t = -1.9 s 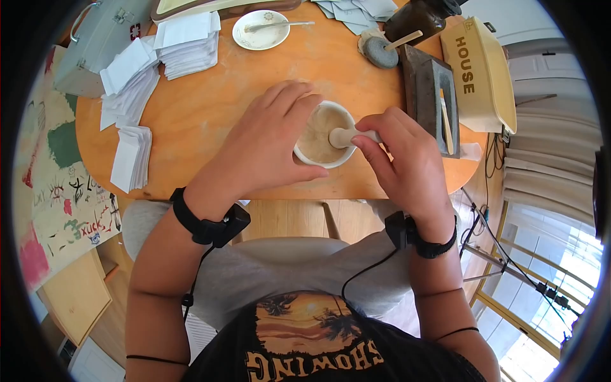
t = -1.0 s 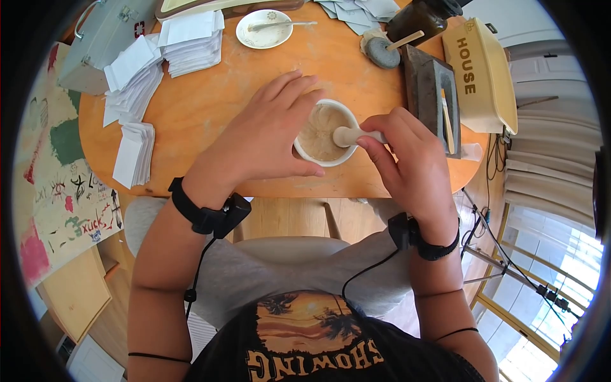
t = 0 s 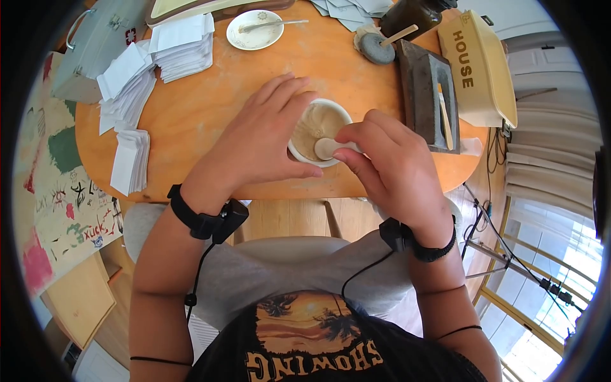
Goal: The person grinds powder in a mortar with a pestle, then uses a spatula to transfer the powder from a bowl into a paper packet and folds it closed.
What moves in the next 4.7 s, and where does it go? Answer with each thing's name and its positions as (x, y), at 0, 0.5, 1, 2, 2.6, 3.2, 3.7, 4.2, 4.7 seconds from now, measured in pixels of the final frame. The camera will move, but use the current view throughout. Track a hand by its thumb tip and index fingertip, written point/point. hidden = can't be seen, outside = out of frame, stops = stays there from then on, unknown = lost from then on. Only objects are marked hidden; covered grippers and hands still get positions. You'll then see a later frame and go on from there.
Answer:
white ceramic pestle: (338, 149) (329, 149) (326, 148) (314, 137) (313, 129) (316, 121) (324, 114) (326, 115) (336, 113)
right hand: (337, 151)/(343, 140) (327, 158)/(337, 147) (326, 158)/(337, 146) (317, 147)/(323, 134) (314, 138)/(321, 125) (318, 126)/(326, 112) (326, 115)/(335, 105) (328, 115)/(337, 105) (335, 112)/(346, 103)

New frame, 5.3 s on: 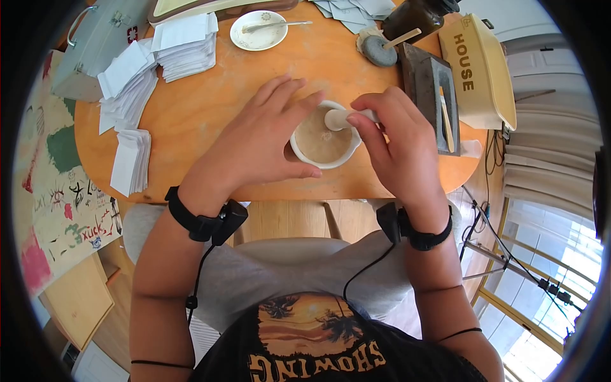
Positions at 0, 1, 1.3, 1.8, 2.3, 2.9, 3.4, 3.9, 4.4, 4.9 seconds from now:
white ceramic pestle: (348, 118) (352, 135) (354, 138) (344, 146) (340, 147) (334, 148) (330, 147) (323, 144) (321, 138) (320, 131)
right hand: (349, 118)/(360, 109) (353, 136)/(364, 129) (355, 140)/(364, 133) (343, 148)/(353, 139) (340, 152)/(350, 141) (332, 153)/(342, 142) (327, 155)/(339, 144) (321, 152)/(330, 139) (319, 148)/(329, 134) (318, 139)/(326, 122)

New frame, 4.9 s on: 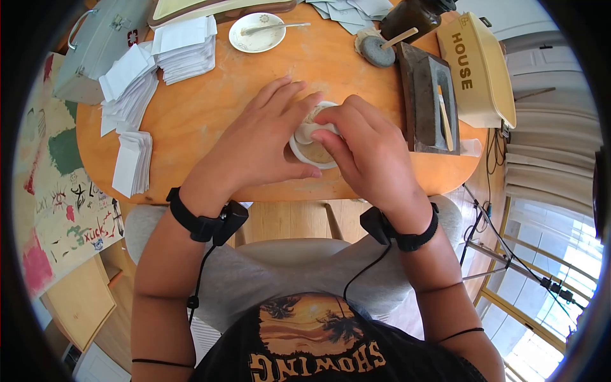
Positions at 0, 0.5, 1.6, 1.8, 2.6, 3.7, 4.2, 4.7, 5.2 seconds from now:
white ceramic pestle: (318, 132) (321, 123) (329, 115) (335, 115) (346, 118) hidden (352, 137) (346, 142) (343, 145)
right hand: (316, 139)/(324, 122) (318, 127)/(327, 113) (327, 116)/(339, 109) (332, 114)/(344, 107) (343, 117)/(357, 113) unknown

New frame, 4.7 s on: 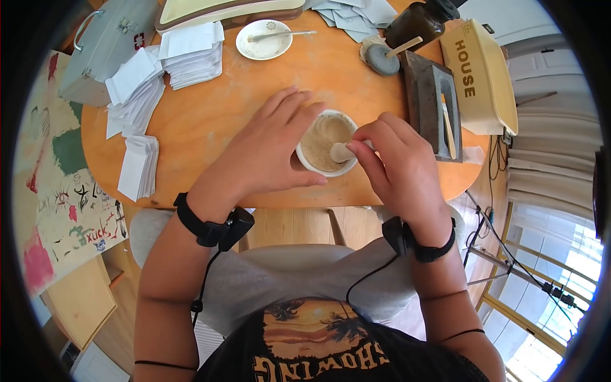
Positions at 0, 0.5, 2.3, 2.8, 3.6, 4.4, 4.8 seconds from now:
white ceramic pestle: (352, 151) (349, 154) (328, 155) (326, 146) (330, 131) (337, 125) (340, 127)
right hand: (351, 149)/(364, 144) (344, 156)/(358, 151) (326, 164)/(339, 153) (327, 152)/(337, 141) (330, 133)/(341, 124) (338, 124)/(350, 118) (341, 124)/(351, 119)

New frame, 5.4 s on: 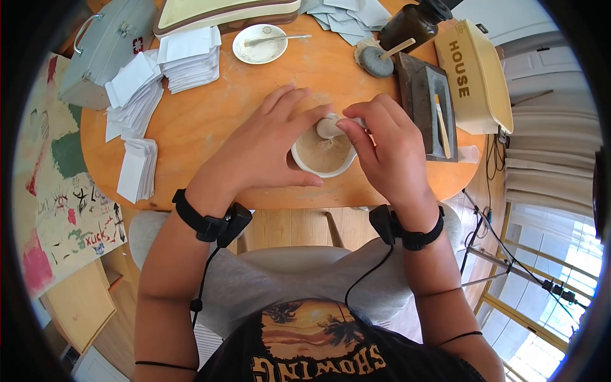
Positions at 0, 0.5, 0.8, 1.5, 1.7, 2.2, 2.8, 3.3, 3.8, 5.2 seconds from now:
white ceramic pestle: (340, 125) (348, 130) (353, 133) (354, 137) (351, 137) (351, 147) (350, 141) (333, 143) (327, 141) (340, 142)
right hand: (339, 124)/(352, 118) (345, 129)/(358, 125) (351, 130)/(363, 126) (354, 133)/(366, 129) (352, 135)/(363, 131) (351, 149)/(363, 143) (348, 147)/(362, 140) (330, 144)/(342, 136) (325, 144)/(333, 133) (329, 145)/(341, 135)

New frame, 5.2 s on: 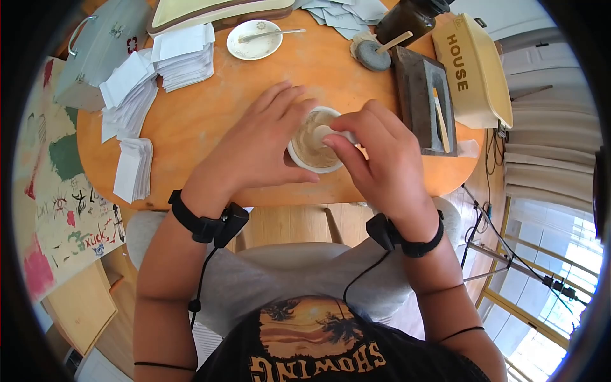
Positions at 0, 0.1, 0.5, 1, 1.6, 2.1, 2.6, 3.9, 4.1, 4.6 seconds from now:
white ceramic pestle: (335, 137) (325, 141) (332, 139) (332, 147) (329, 144) (326, 143) (323, 135) (338, 130) (341, 132) (343, 139)
right hand: (325, 140)/(336, 130) (323, 143)/(335, 133) (323, 142)/(336, 132) (326, 148)/(339, 139) (322, 147)/(335, 138) (319, 146)/(331, 138) (320, 137)/(330, 127) (337, 130)/(350, 125) (339, 132)/(354, 127) (339, 140)/(352, 134)

